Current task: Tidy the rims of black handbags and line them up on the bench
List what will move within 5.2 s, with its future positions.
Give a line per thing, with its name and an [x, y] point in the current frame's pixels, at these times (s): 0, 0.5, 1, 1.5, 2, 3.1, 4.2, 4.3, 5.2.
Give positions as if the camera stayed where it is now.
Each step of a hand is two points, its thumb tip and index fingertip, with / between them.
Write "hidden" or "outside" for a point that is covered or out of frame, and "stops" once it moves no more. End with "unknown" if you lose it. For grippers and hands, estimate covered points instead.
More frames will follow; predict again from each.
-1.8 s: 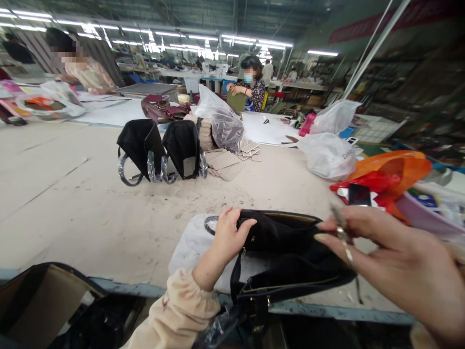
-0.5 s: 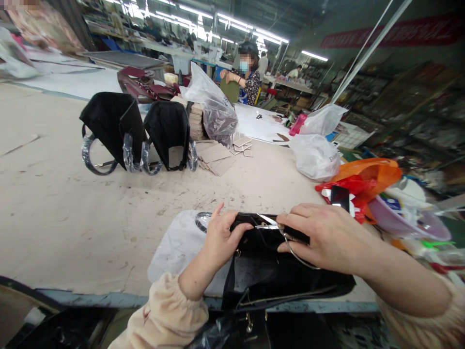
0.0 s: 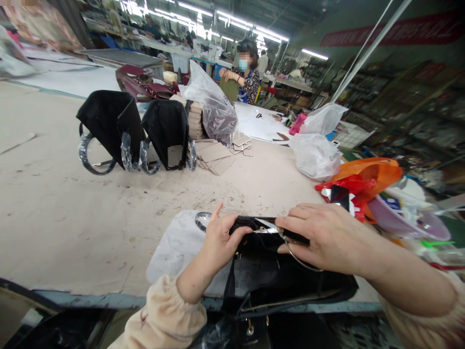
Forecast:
black handbag with tan lining: [287, 269] [287, 273] [286, 273] [287, 275] [287, 275] [287, 277] [298, 282] [296, 281] [287, 272]
metal scissors: [280, 233] [278, 236] [277, 236] [277, 237] [297, 242] [274, 225] [292, 234] [291, 237] [280, 231]
left hand: [249, 227]/[246, 227] [249, 228]/[246, 229] [249, 229]/[246, 230] [248, 228]/[247, 221] [248, 230]/[250, 217] [248, 228]/[245, 215] [178, 292]/[179, 291] [174, 307]/[180, 302] [252, 221]/[254, 219]
right hand: [283, 246]/[285, 236] [280, 246]/[281, 235] [282, 245]/[276, 231] [284, 241]/[276, 233] [304, 252]/[301, 240] [275, 234]/[273, 216] [295, 242]/[291, 227] [292, 244]/[289, 229] [282, 241]/[282, 229]

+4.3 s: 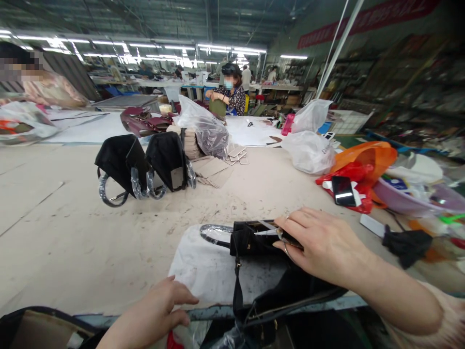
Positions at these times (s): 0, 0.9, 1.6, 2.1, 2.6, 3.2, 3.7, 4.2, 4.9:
black handbag with tan lining: [287, 271] [281, 265] [281, 269] [281, 269] [280, 270] [280, 273] [281, 274] [283, 281] [284, 281]
metal scissors: [279, 233] [271, 230] [270, 231] [270, 232] [267, 231] [265, 230] [267, 233] stops
left hand: [189, 311]/[194, 307] [246, 225]/[248, 223] [246, 225]/[248, 225] [246, 225]/[247, 225] [245, 227]/[246, 227] [250, 229]/[248, 226] [249, 239]/[238, 230] [254, 233]/[253, 233] [254, 239]/[256, 240]
right hand: [280, 239]/[277, 226] [274, 238]/[273, 228] [275, 237]/[275, 231] [276, 235]/[275, 233] [268, 234]/[273, 232] [265, 237]/[274, 232] [267, 239]/[272, 234] [270, 239]/[273, 235] [271, 238]/[277, 237]

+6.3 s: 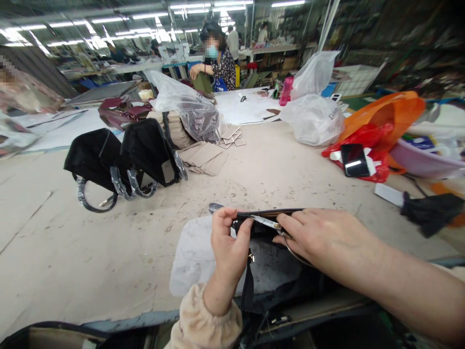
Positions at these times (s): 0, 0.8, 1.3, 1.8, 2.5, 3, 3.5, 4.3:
black handbag with tan lining: [298, 276] [292, 272] [293, 269] [291, 275] [291, 261] stops
metal scissors: [280, 229] [275, 227] [273, 224] [270, 223] [263, 217] [262, 223] stops
right hand: [282, 235]/[285, 230] [276, 231]/[286, 231] [274, 228]/[286, 230] [273, 237]/[284, 230] [264, 229]/[274, 222] [273, 226]/[276, 227] [274, 223]/[277, 228] [263, 231]/[275, 227]

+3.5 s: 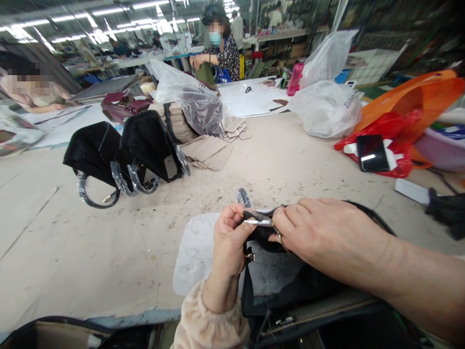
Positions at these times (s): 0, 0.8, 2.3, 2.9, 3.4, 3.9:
right hand: [286, 224]/[290, 230] [273, 233]/[287, 228] [281, 224]/[285, 224] [273, 234]/[287, 226] [277, 226]/[286, 226] [273, 237]/[286, 225]

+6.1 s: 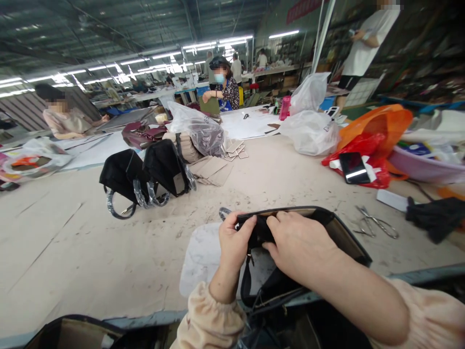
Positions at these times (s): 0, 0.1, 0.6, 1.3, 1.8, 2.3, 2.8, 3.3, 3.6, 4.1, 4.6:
black handbag with tan lining: [299, 257] [299, 253] [293, 243] [300, 242] [298, 244] [297, 243] [300, 242] [302, 243] [302, 244] [300, 239] [299, 237]
left hand: [254, 217]/[251, 217] [254, 216]/[251, 216] [255, 210]/[255, 208] [259, 208]/[257, 207] [258, 207]/[255, 207] [257, 207]/[255, 205] [259, 206]/[259, 204] [258, 206]/[256, 206] [258, 206]/[256, 206] [259, 204]/[256, 205] [260, 203]/[258, 201]
right hand: [270, 238]/[274, 232] [272, 230]/[273, 234] [290, 207]/[297, 216] [294, 206]/[300, 214] [293, 206]/[299, 217] [294, 206]/[299, 215] [296, 205]/[301, 214] [295, 204]/[301, 214] [295, 203]/[301, 212] [294, 200]/[300, 209] [295, 198]/[302, 207]

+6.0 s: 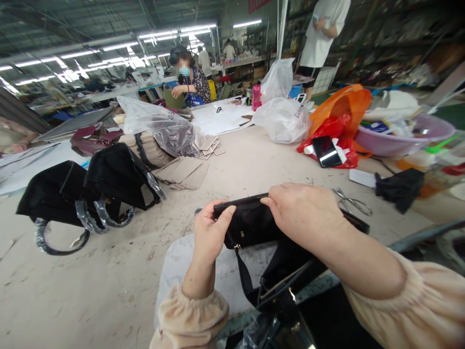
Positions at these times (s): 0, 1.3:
left hand: [232, 208]/[229, 205] [215, 222]/[213, 209]
right hand: [269, 197]/[277, 203] [267, 201]/[267, 206]

